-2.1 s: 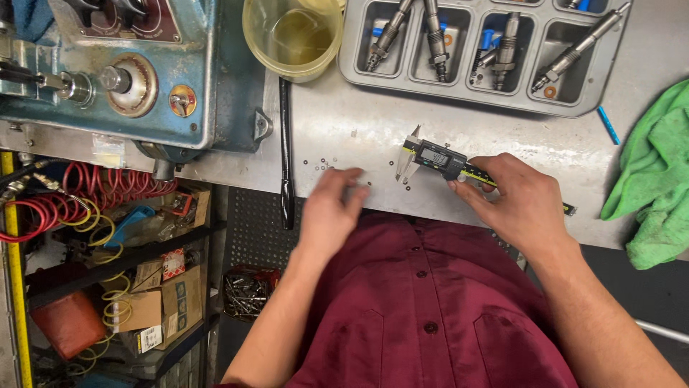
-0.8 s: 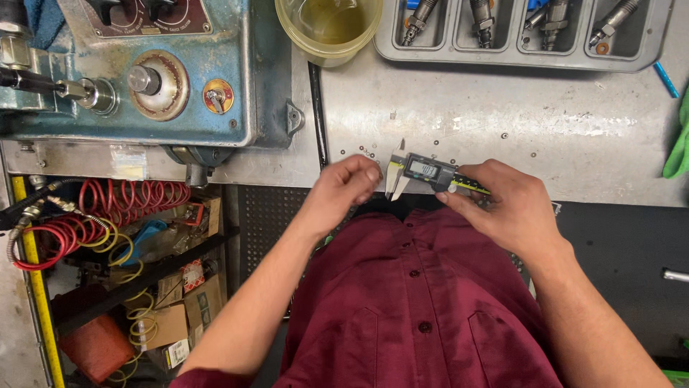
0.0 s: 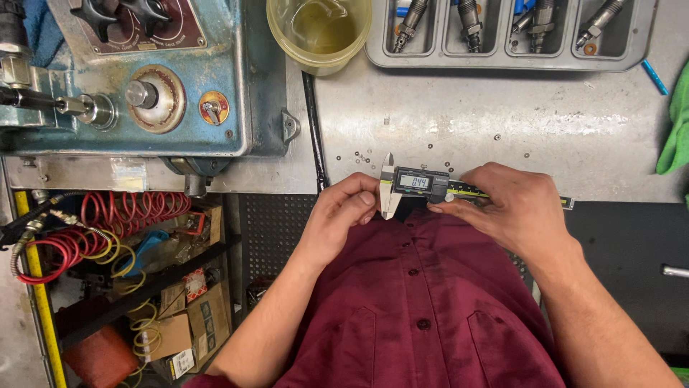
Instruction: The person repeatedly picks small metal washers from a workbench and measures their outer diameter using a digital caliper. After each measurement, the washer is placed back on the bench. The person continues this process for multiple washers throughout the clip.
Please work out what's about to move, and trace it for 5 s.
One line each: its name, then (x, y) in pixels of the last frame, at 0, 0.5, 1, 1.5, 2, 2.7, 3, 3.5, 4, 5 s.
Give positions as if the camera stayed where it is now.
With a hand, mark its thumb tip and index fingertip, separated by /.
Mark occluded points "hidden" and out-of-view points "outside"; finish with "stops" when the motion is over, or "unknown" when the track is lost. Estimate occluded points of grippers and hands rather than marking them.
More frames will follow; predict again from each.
digital caliper: (435, 186) (428, 192) (521, 143) (565, 166) (576, 154) (600, 149) (586, 163) (589, 172) (589, 154) (552, 156)
small dark metal washer: (450, 169) (450, 169) (450, 169) (450, 169) (450, 169) (474, 162) (486, 158) (526, 209) (537, 190) hidden
left hand: (371, 196)/(386, 198) (385, 201)/(381, 207) (428, 187)/(426, 182) (433, 156)/(434, 149) (441, 176)/(440, 166) (445, 159)/(451, 169) (486, 155)/(488, 160) (527, 187)/(519, 193) (532, 166)/(534, 181) (520, 165)/(512, 179)
right hand: (438, 208)/(467, 192) (433, 212)/(455, 192) (517, 166)/(542, 151) (557, 189)/(585, 182) (564, 176)/(590, 168) (592, 172)/(620, 163) (583, 186)/(606, 169) (598, 191)/(624, 165) (594, 175)/(635, 157) (563, 172)/(597, 160)

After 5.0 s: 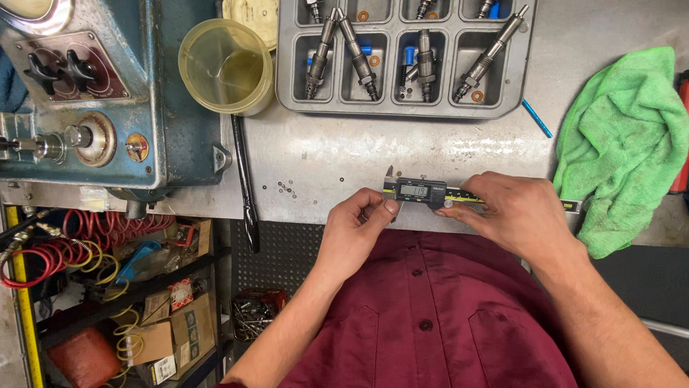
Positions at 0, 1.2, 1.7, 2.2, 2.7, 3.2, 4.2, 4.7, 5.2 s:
digital caliper: (435, 194) (437, 205) (432, 205) (427, 207) (466, 165) (475, 166) (434, 178) (367, 214) (347, 233)
small silver washer: hidden hidden hidden hidden hidden hidden hidden (325, 241) (297, 263)
left hand: (394, 203)/(392, 215) (398, 214)/(390, 227) (393, 214)/(384, 229) (389, 218)/(380, 231) (365, 202)/(365, 194) (367, 200)/(365, 197) (283, 191)/(277, 197) (316, 223)/(320, 223) (300, 240)/(303, 245)
right hand: (442, 210)/(474, 199) (445, 223)/(459, 199) (439, 222)/(454, 200) (436, 224)/(444, 197) (474, 186)/(487, 164) (481, 187)/(492, 169) (440, 199)/(451, 176) (373, 231)/(377, 207) (348, 250)/(366, 232)

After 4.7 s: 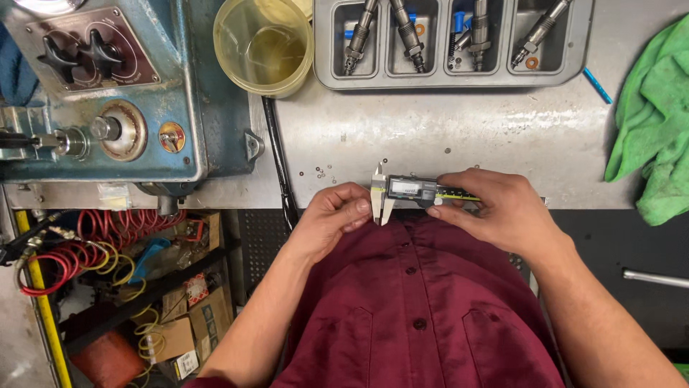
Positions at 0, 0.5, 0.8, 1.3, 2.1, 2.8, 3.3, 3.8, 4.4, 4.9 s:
digital caliper: (426, 192) (409, 212) (407, 205) (425, 186) (430, 190) (421, 185) (412, 197) (399, 211) (403, 207) (401, 196)
small silver washer: (379, 223) (358, 246) (358, 232) hidden hidden hidden hidden hidden hidden hidden
small silver washer: hidden hidden hidden hidden hidden hidden (362, 216) (348, 241) (351, 239) hidden
left hand: (369, 204)/(372, 205) (360, 222)/(360, 228) (354, 218)/(354, 225) (340, 210)/(343, 204) (327, 179)/(323, 179) (350, 185)/(353, 186) (363, 203)/(366, 206) (345, 217)/(343, 225) (346, 219)/(349, 227) (361, 209)/(350, 217)
right hand: (435, 208)/(437, 184) (413, 229)/(429, 210) (410, 229)/(433, 210) (428, 209)/(442, 191) (432, 209)/(445, 194) (423, 207)/(439, 190) (414, 219)/(423, 198) (404, 236)/(421, 209) (406, 231)/(433, 212) (411, 217)/(422, 191)

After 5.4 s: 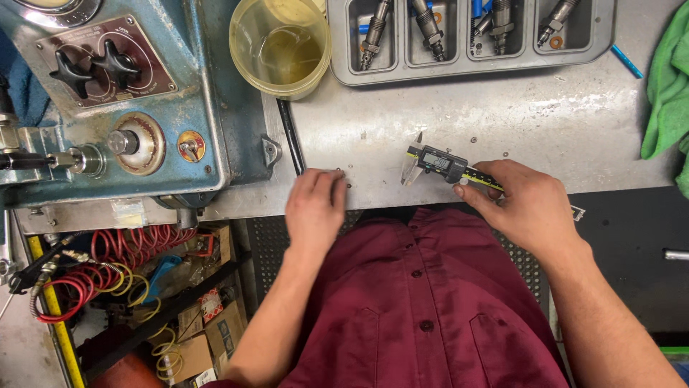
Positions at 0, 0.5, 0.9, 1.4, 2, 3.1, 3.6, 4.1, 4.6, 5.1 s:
digital caliper: (453, 168) (446, 170) (444, 174) (437, 175) (435, 193) (435, 177) (435, 176) (425, 191) (430, 197) (432, 200)
left hand: (344, 181)/(340, 175) (342, 173)/(336, 181) (347, 175)/(343, 180) (367, 176)/(365, 178) (381, 204)/(385, 212) (333, 179)/(328, 182) (333, 176)/(332, 178) (370, 197)/(376, 200) (373, 207)/(381, 212) (394, 211)/(390, 211)
right hand: (463, 191)/(478, 173) (456, 194)/(470, 172) (454, 196)/(467, 174) (447, 197)/(461, 174) (442, 217)/(453, 190) (442, 195)/(450, 173) (444, 195)/(450, 173) (432, 212)/(436, 187) (436, 216)/(452, 193) (442, 219)/(461, 199)

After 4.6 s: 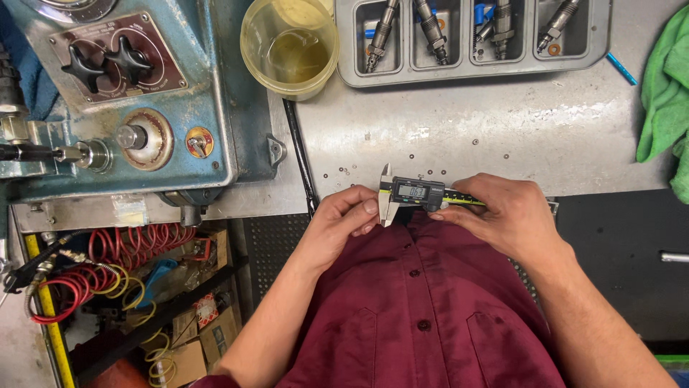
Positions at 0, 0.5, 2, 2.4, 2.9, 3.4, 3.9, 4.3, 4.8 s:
digital caliper: (432, 195) (433, 199) (571, 131) (576, 137) (559, 135) (536, 152) (490, 169) (482, 167) (496, 143)
small dark metal washer: (430, 171) (430, 171) hidden hidden hidden hidden (450, 205) (446, 206) hidden
small metal washer: (383, 225) hidden hidden hidden (459, 185) stops
left hand: (376, 204)/(384, 209) (396, 209)/(392, 209) (451, 183)/(448, 179) (457, 186)/(453, 173) (432, 167)/(424, 176) (440, 167)/(435, 155) (445, 178)/(425, 132) (434, 185)/(435, 198) (413, 179)/(413, 181)
right hand: (437, 213)/(452, 192) (443, 217)/(461, 197) (568, 154)/(586, 140) (575, 161)/(592, 146) (560, 160)/(576, 143) (540, 176)/(547, 157) (500, 189)/(502, 168) (494, 187)/(504, 162) (506, 164)/(512, 139)

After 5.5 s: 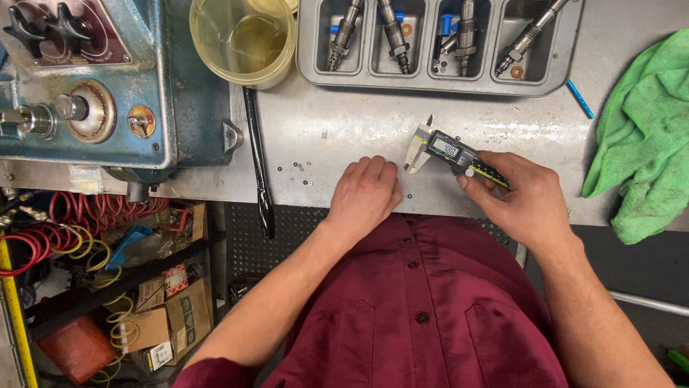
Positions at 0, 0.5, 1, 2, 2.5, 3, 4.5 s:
digital caliper: (462, 156) (438, 163) (427, 181) (448, 185) (470, 182) (455, 199) (426, 188)
small dark metal washer: hidden (371, 179) (384, 213) (376, 189) (372, 180) (372, 180) hidden
small metal washer: (409, 195) (409, 195) (409, 195) hidden hidden (408, 229) (382, 226)
left hand: (391, 183)/(386, 182) (363, 180)/(370, 185) (383, 187)/(383, 199) (364, 174)/(362, 172) (400, 212)/(409, 207) (403, 208)/(409, 205) (373, 202)/(382, 199)
right hand: (465, 181)/(474, 159) (443, 185)/(450, 163) (434, 202)/(434, 183) (452, 207)/(468, 191) (468, 206)/(481, 195) (457, 223)/(470, 205) (438, 205)/(442, 181)

